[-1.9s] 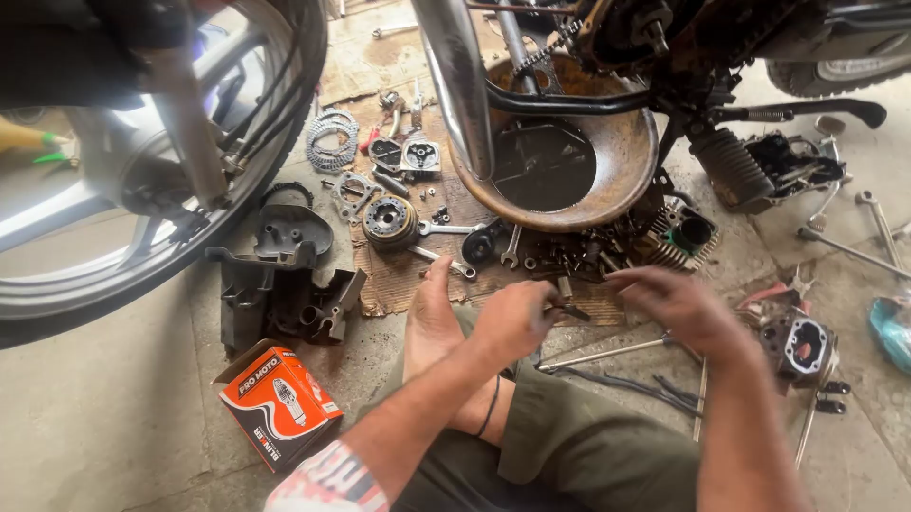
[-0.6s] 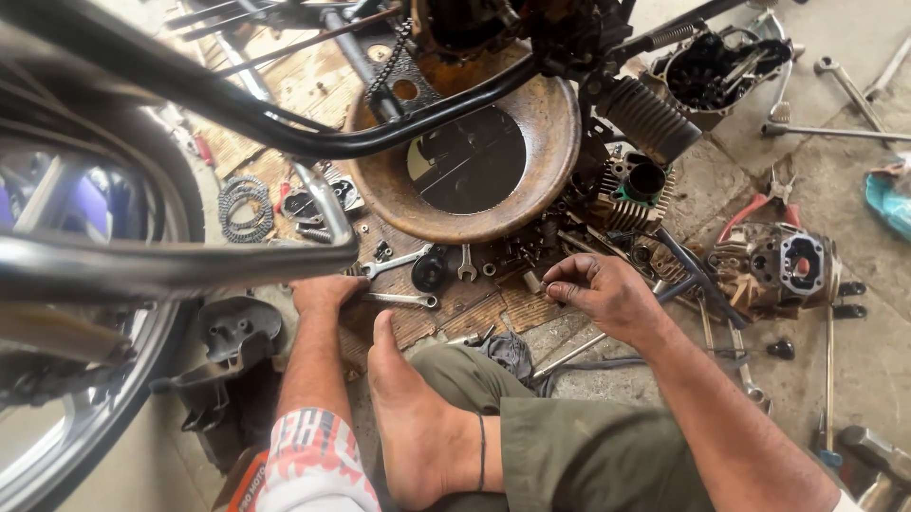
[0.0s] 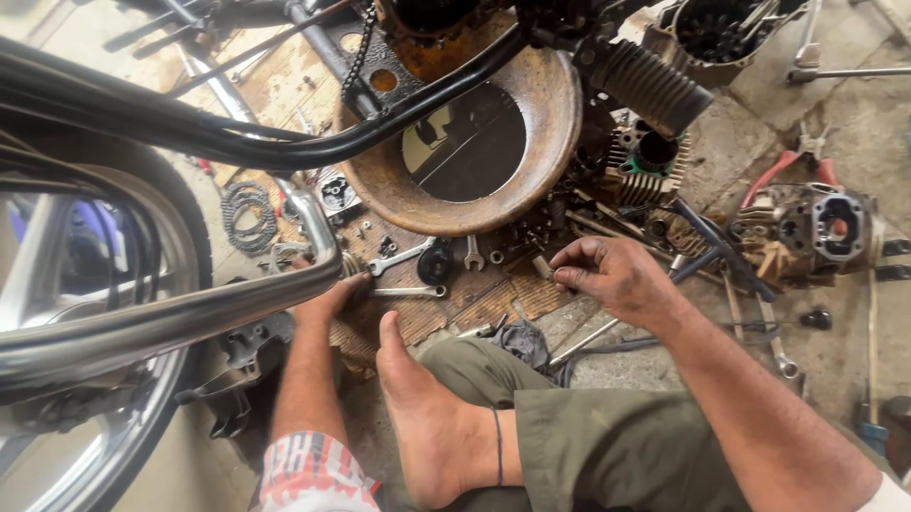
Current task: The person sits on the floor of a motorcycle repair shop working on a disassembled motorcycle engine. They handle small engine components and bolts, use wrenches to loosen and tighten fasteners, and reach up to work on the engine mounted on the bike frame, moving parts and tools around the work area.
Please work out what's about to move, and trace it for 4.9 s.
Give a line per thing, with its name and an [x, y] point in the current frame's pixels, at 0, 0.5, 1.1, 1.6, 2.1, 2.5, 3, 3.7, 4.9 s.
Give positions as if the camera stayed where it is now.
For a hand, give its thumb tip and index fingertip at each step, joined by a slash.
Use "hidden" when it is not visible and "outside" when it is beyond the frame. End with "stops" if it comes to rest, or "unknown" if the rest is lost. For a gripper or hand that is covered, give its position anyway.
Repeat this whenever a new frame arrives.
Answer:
round metal flywheel rotor: [349, 270] [342, 276] [323, 308] [412, 354] [483, 343] [398, 306] [375, 282] stops
slim silver ring spanner: [408, 292] [408, 292] [421, 306] [457, 329] stops
left hand: [367, 279]/[310, 253] [373, 284]/[329, 273] [322, 324]/[322, 311] [367, 386]/[373, 315] [428, 366]/[436, 312] [387, 326]/[376, 296] [400, 295]/[358, 288] [406, 299]/[364, 281] [392, 296]/[354, 279]
right hand: [560, 274]/[556, 266] [560, 275]/[556, 267] [552, 287]/[549, 280] [531, 312]/[523, 302] [513, 377]/[504, 373] [545, 299]/[540, 289] [561, 284]/[557, 269] [555, 278]/[551, 264] [558, 289]/[557, 277]

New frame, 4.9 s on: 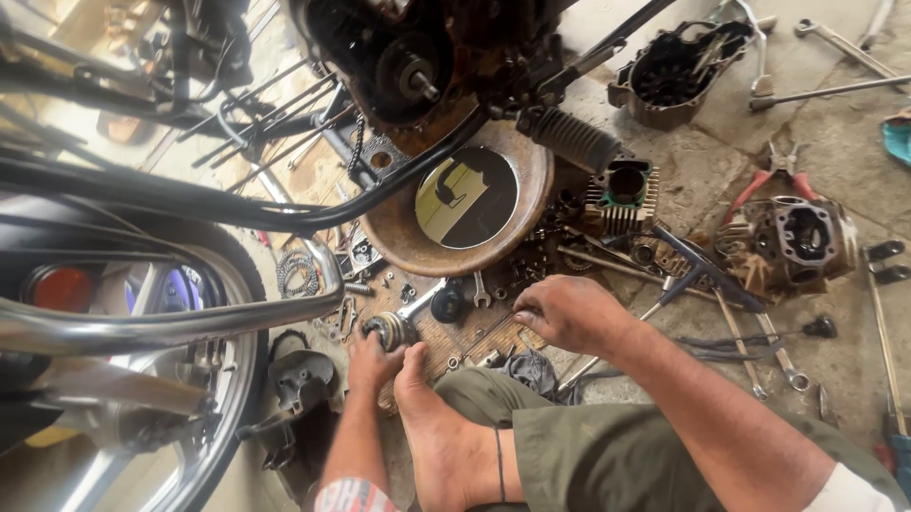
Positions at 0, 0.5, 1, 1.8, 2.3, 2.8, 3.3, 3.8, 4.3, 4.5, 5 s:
round metal flywheel rotor: [387, 333] [372, 329] [386, 340] [388, 337] [384, 343] [379, 349] [375, 355] stops
large toothed sprocket: [408, 74] [408, 74] [408, 74] [408, 74] [408, 74] [408, 74] [408, 74] [408, 74] [391, 93] [391, 83] [412, 102]
short black roller chain: hidden hidden hidden hidden hidden [332, 50] [334, 56] [341, 51] [339, 48] [339, 39] [360, 70]
left hand: [407, 346]/[375, 333] [377, 332]/[372, 336] [404, 362]/[374, 346] [381, 337]/[368, 324] [361, 130]/[336, 131] [327, 40]/[291, 27] [317, 50]/[289, 34] [329, 41]/[302, 18] [324, 37]/[298, 18] [321, 33]/[294, 11] [331, 58]/[305, 34]
right hand: [518, 321]/[521, 311] [518, 321]/[525, 313] [516, 321]/[521, 313] [504, 330]/[511, 320] [511, 331]/[519, 319] [513, 327]/[521, 316] [517, 326]/[526, 312] [512, 311]/[519, 299] [387, 135]/[428, 77] [373, 109]/[415, 76] [393, 125]/[433, 93]

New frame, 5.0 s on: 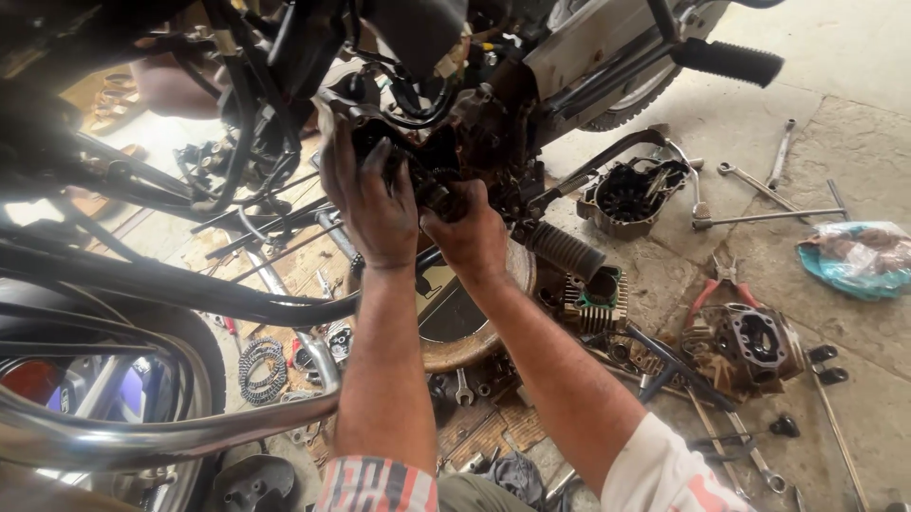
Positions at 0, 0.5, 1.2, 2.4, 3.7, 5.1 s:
large toothed sprocket: [443, 198] [485, 320] [465, 410] [466, 413] [470, 402] [433, 441]
short black roller chain: [410, 171] [447, 305] [433, 403] [288, 477] [447, 438] [406, 441]
left hand: [398, 160]/[380, 141] [450, 300]/[439, 284] [433, 415]/[426, 396] [218, 470]/[227, 470] [402, 431]/[418, 424] [392, 436]/[406, 430]
right hand: [424, 215]/[458, 192] [466, 341]/[494, 305] [459, 423]/[476, 366] [469, 430]/[456, 399] [472, 396]/[478, 383] [445, 474]/[437, 395]

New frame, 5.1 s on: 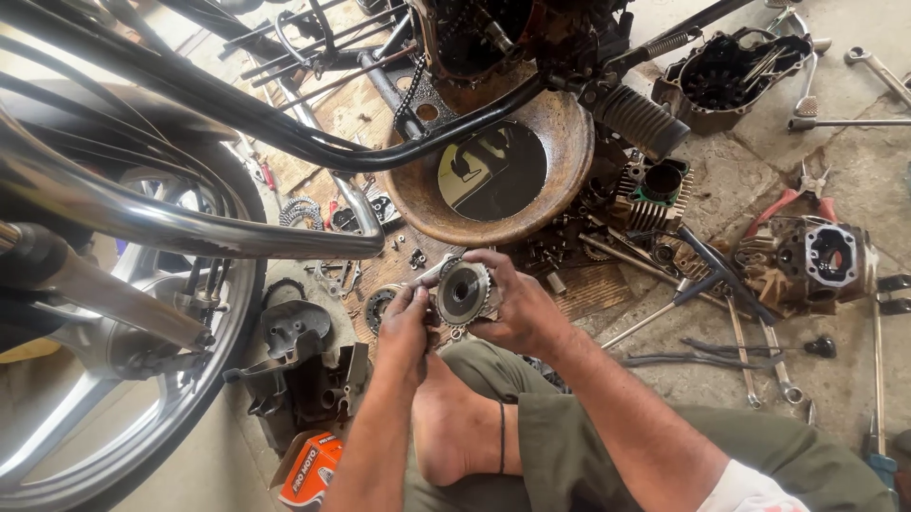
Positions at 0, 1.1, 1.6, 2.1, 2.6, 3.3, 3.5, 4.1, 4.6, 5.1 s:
large toothed sprocket: [463, 292] [491, 272] [358, 295] [380, 316] [383, 309] stops
short black roller chain: [436, 292] [503, 316] [524, 278] stops
left hand: [422, 287]/[436, 285] [461, 267]/[480, 240] [347, 286]/[351, 282] [365, 309]/[358, 297] [404, 310]/[368, 283] [407, 309]/[380, 285] [400, 297]/[368, 290] [389, 292]/[358, 299] [408, 312]/[383, 283] [403, 295]/[353, 290]
right hand: [469, 325]/[472, 251] [505, 261]/[484, 255] [523, 248]/[518, 250] stops

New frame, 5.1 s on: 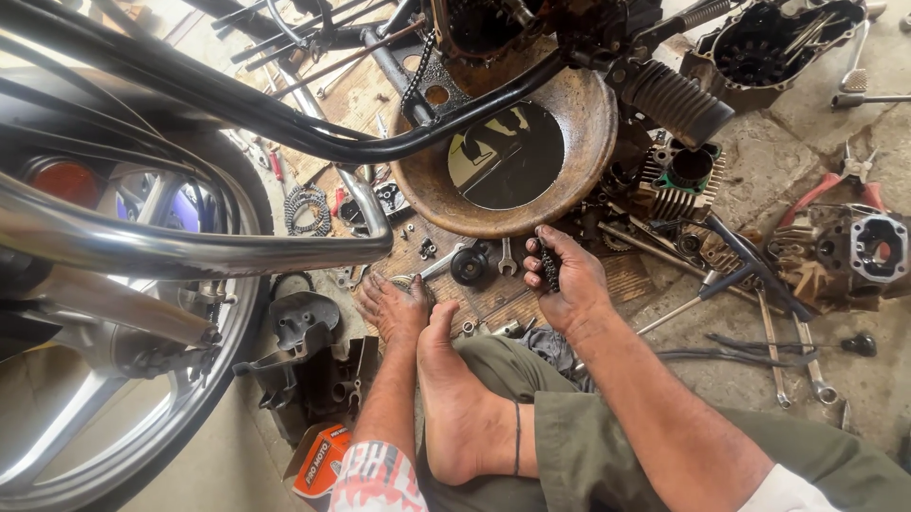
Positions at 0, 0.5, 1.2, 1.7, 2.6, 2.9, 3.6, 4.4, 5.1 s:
round metal flywheel rotor: [410, 297] [407, 299] [409, 295] [400, 288] [384, 287] [391, 290] [372, 278] stops
short black roller chain: [548, 265] [551, 262] [551, 265] [552, 266] [553, 263] [555, 264] [557, 264] [555, 265] [492, 280]
silver open-ended wrench: [441, 263] [441, 263] [441, 263] [441, 263] [441, 263] [430, 274] [409, 294] [422, 291] [437, 289]
left hand: [419, 280]/[369, 274] [428, 312]/[378, 281] [423, 307]/[394, 294] [419, 314]/[388, 292] [372, 272]/[364, 271] [368, 277]/[370, 287] [401, 267]/[387, 278] [427, 299]/[424, 289] [463, 273]/[498, 259]
right hand: [547, 229]/[542, 235] [548, 226]/[542, 230] [549, 229]/[542, 232] [552, 228]/[545, 233] [553, 228]/[548, 232] [553, 229]/[547, 233] [556, 230]/[550, 232] [554, 230]/[548, 232] [490, 269]/[487, 254]

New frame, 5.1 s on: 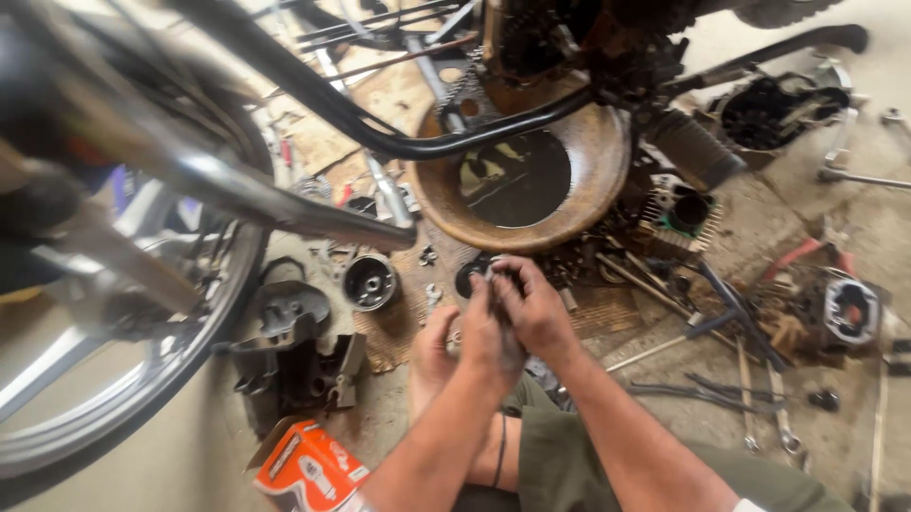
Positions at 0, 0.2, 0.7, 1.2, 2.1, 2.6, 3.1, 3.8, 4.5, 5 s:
short black roller chain: [501, 292] [478, 296] [370, 271] stops
left hand: [473, 282]/[508, 273] [459, 284]/[487, 274] [378, 276]/[367, 261] [436, 274]/[429, 254] [551, 250]/[565, 254] [581, 286]/[580, 275] [619, 310]/[617, 280] [618, 315]/[603, 309] [619, 313]/[603, 304] [620, 313]/[606, 301]
right hand: [502, 279]/[499, 265] [485, 297]/[479, 267] [508, 270]/[508, 248] [499, 281]/[504, 258] [567, 236]/[564, 222] [548, 238]/[550, 224] [553, 219]/[560, 198] [530, 53]/outside [523, 39]/outside [535, 33]/outside

